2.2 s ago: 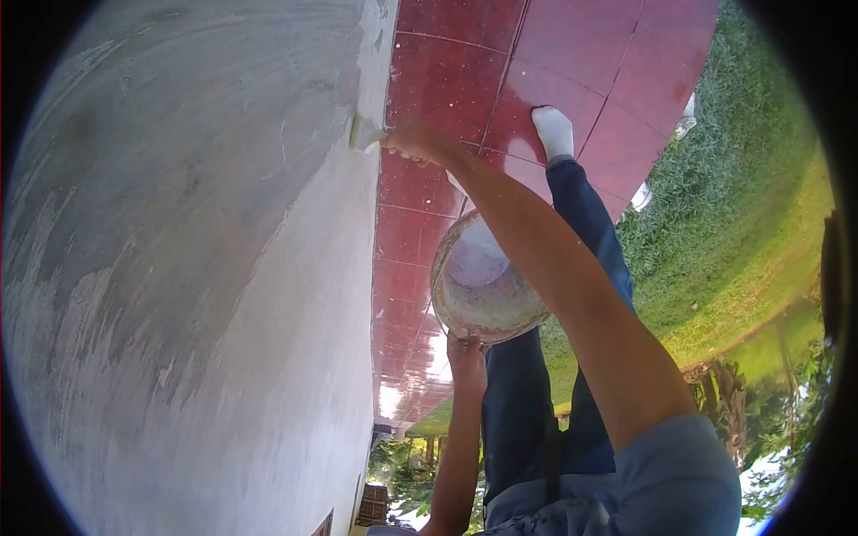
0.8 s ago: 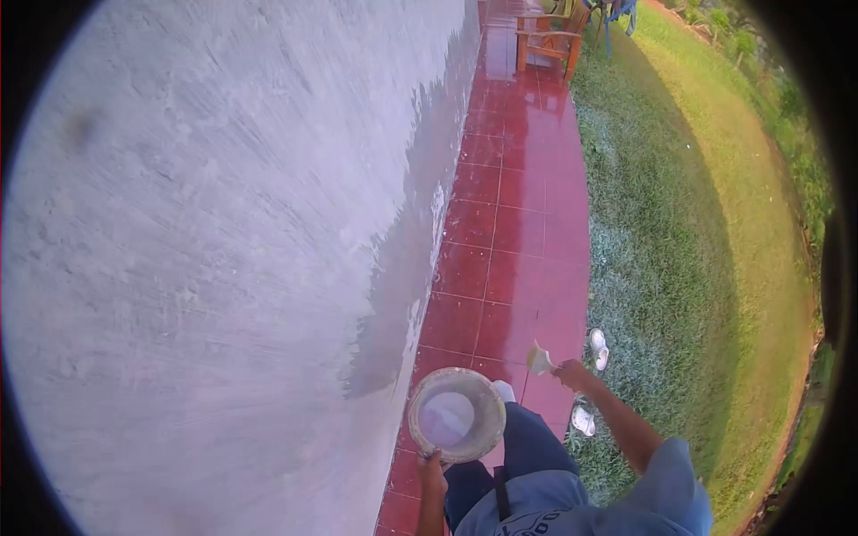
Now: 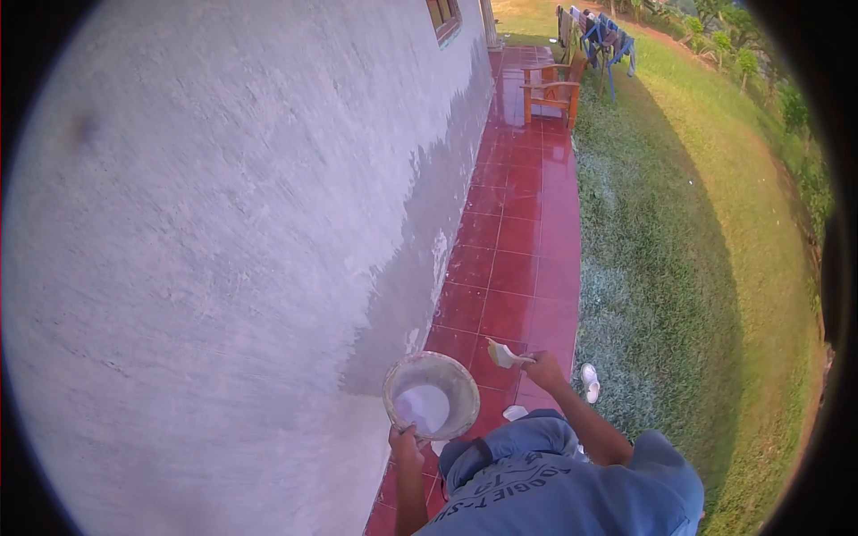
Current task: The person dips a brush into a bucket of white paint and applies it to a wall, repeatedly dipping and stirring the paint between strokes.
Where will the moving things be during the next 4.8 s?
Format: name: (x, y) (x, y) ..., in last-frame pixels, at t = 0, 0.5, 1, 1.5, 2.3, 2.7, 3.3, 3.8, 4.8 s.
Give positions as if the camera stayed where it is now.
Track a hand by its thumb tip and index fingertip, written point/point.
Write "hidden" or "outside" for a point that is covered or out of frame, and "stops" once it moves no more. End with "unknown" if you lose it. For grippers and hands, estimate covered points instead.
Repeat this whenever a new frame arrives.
paint-stained plastic bucket: (432, 397) (488, 370) (491, 350) (493, 358) (489, 370) (485, 370) (481, 369) (480, 373) (473, 409)
wide paintbrush with yellow bristles: (508, 356) (542, 318) (538, 315) (520, 353) (501, 362) (493, 349) (485, 339) (479, 361) (473, 414)
left hand: (417, 425)/(408, 417) (471, 405)/(460, 396) (477, 386)/(465, 377) (482, 391)/(471, 385) (481, 402)/(471, 397) (479, 404)/(468, 396) (474, 403)/(463, 396) (473, 408)/(463, 401) (474, 443)/(464, 437)
right hand: (523, 363)/(522, 360) (563, 306)/(557, 316) (564, 310)/(552, 308) (530, 344)/(526, 346) (515, 358)/(507, 357) (518, 350)/(507, 341) (518, 346)/(507, 337) (509, 368)/(500, 360) (495, 417)/(487, 410)

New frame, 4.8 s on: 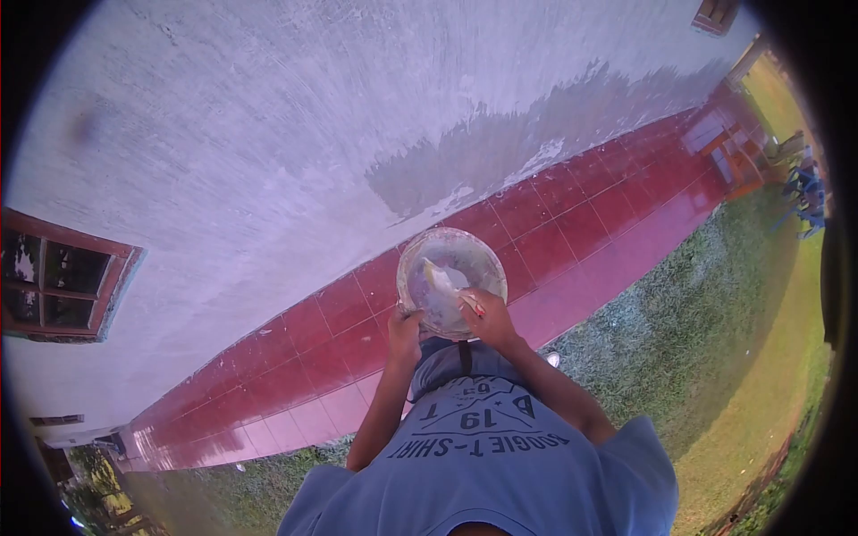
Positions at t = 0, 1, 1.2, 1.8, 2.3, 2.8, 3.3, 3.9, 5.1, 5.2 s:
paint-stained plastic bucket: (452, 283) (393, 285) (374, 273) (349, 276) (333, 303) stops
wide paintbrush with yellow bristles: (448, 285) (400, 293) (403, 267) (401, 233) (375, 214) (385, 231) (377, 210) (401, 237) (393, 217) (383, 204)
left hand: (423, 312)/(421, 299) (372, 315)/(368, 306) (351, 301)/(349, 292) (323, 293)/(319, 284) (310, 314)/(305, 307) stops
right hand: (461, 307)/(461, 295) (421, 286)/(416, 290) (423, 283)/(414, 274) (405, 245)/(403, 239) (378, 224)/(377, 223) (387, 238)/(385, 239) (378, 221)/(377, 223) (402, 241)/(400, 246) (391, 225)/(390, 233) (383, 215)/(381, 222)

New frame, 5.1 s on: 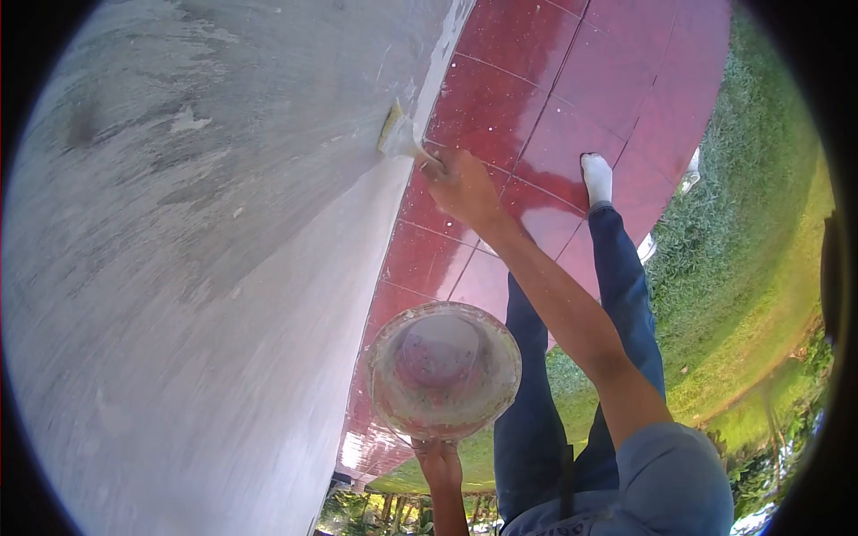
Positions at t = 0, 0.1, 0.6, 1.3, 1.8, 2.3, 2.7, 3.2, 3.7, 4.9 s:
paint-stained plastic bucket: (444, 371) (446, 372) (440, 384) (429, 405) (433, 399) (434, 402) (433, 400) (437, 403) (438, 399) (448, 400)
wide paintbrush with yellow bristles: (406, 139) (367, 163) (392, 179) (294, 370) (419, 184) (291, 372) (420, 181) (317, 326) (415, 196) (354, 265)
left hand: (439, 437)/(416, 419) (439, 438)/(417, 419) (437, 445)/(415, 427) (433, 450)/(416, 436) (436, 454)/(416, 439) (435, 455)/(417, 438) (434, 454)/(418, 440) (437, 452)/(420, 438) (436, 454)/(420, 440) (445, 454)/(431, 439)
right hand: (423, 164)/(436, 178) (403, 201)/(414, 214) (413, 191)/(408, 202) (351, 368)/(350, 359) (426, 194)/(435, 209) (346, 370)/(351, 359) (433, 196)/(443, 207) (364, 361)/(381, 362) (428, 212)/(437, 228) (374, 292)/(395, 312)

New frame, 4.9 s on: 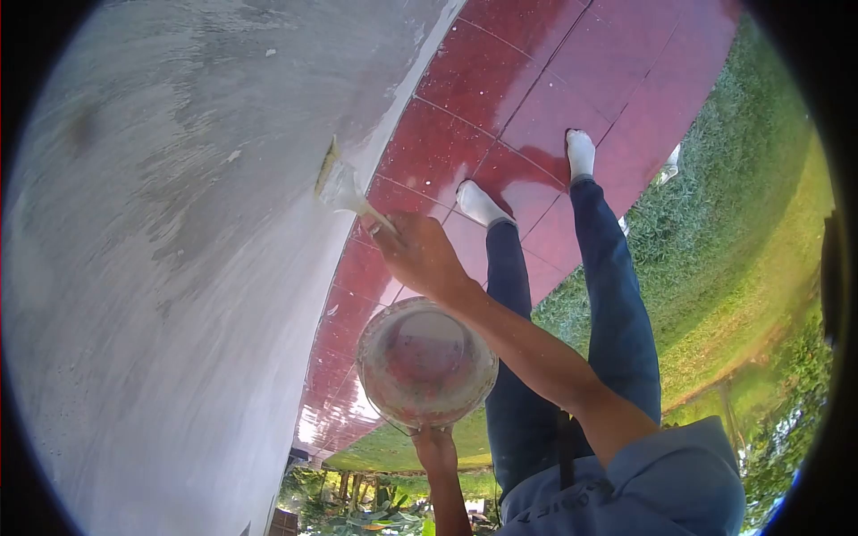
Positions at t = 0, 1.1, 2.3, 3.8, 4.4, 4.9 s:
paint-stained plastic bucket: (428, 363) (516, 201) (528, 177) (519, 198) (512, 211) (512, 210)
wide paintbrush with yellow bristles: (347, 190) outside outside outside (486, 18) outside
left hand: (426, 423)/(409, 407) (516, 264)/(485, 248) (537, 225)/(503, 213) (529, 248)/(495, 238) (518, 267)/(489, 257) (517, 266)/(488, 255)
right hand: (369, 221)/(387, 249) outside/(526, 6) outside outside/(499, 3) (490, 13)/(494, 20) outside

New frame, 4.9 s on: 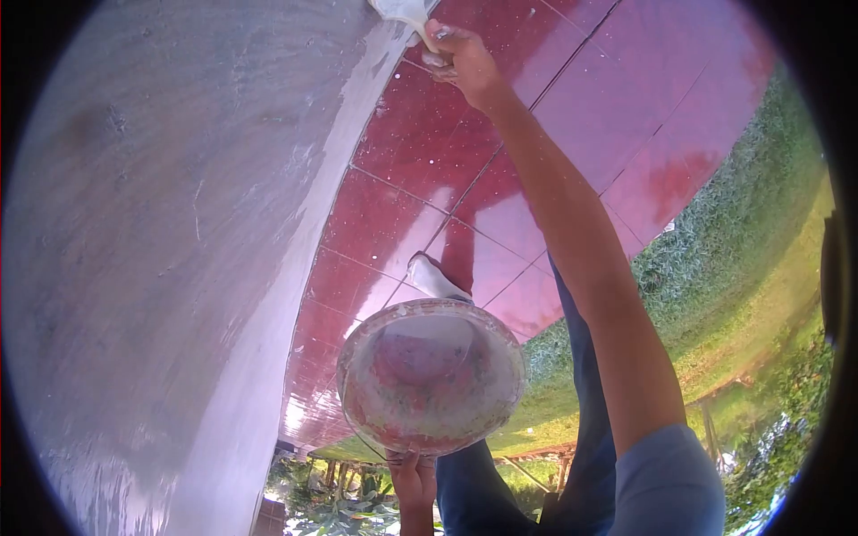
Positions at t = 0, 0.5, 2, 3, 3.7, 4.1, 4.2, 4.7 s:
paint-stained plastic bucket: (430, 377) (451, 342) (577, 264) (563, 272) (512, 278) (466, 247) (458, 243) (458, 257)
wide paintbrush with yellow bristles: (405, 9) (533, 238) (535, 259) (520, 314) (543, 314) (493, 289) (491, 243) (437, 54)
left hand: (418, 449)/(397, 428) (434, 418)/(415, 395) (529, 365)/(511, 327) (508, 375)/(489, 337) (473, 379)/(451, 343) (449, 329)/(428, 303) (445, 321)/(424, 298) (452, 315)/(435, 298)
right hand: (442, 29)/(422, 44) (595, 255)/(569, 263) (561, 289)/(565, 279) (554, 336)/(551, 310) (572, 350)/(571, 321) (526, 297)/(525, 279) (529, 254)/(522, 246) (431, 56)/(430, 43)

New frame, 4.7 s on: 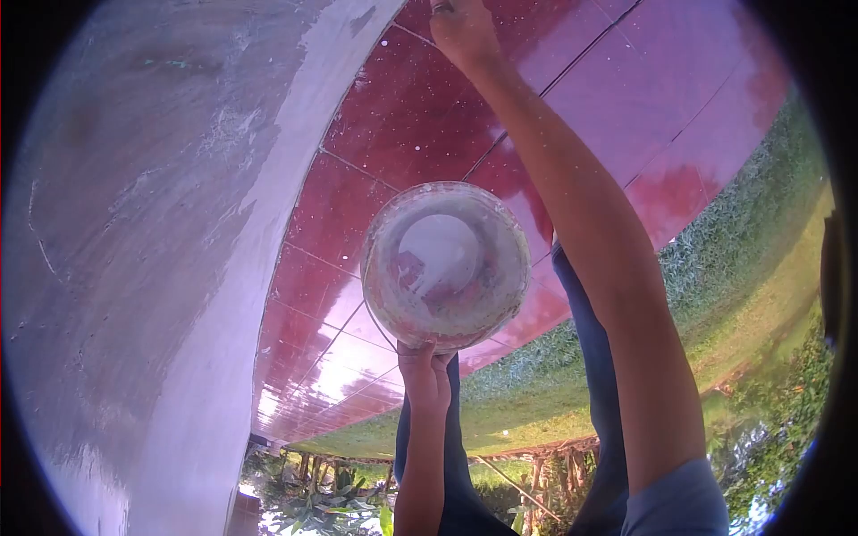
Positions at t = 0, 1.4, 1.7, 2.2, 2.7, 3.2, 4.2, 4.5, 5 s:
paint-stained plastic bucket: (445, 267) (466, 251) (470, 242) (478, 243) (491, 250) (489, 254) (509, 263) (508, 275) (498, 278)
wide paintbrush with yellow bristles: (440, 4) outside (376, 67) (370, 85) (365, 104) outside (336, 64) (292, 232) outside
left hand: (435, 340)/(414, 317) (448, 315)/(434, 295) (456, 308)/(444, 290) (455, 309)/(443, 289) (469, 309)/(459, 292) (473, 308)/(468, 294) (482, 332)/(476, 319) (478, 333)/(474, 321) (472, 336)/(469, 322)
right hand: (432, 5)/outside (494, 2)/outside (391, 91)/(389, 69) outside (395, 99)/(379, 85) (409, 21)/(421, 1) (334, 120)/(350, 81) (327, 228)/(306, 210) outside

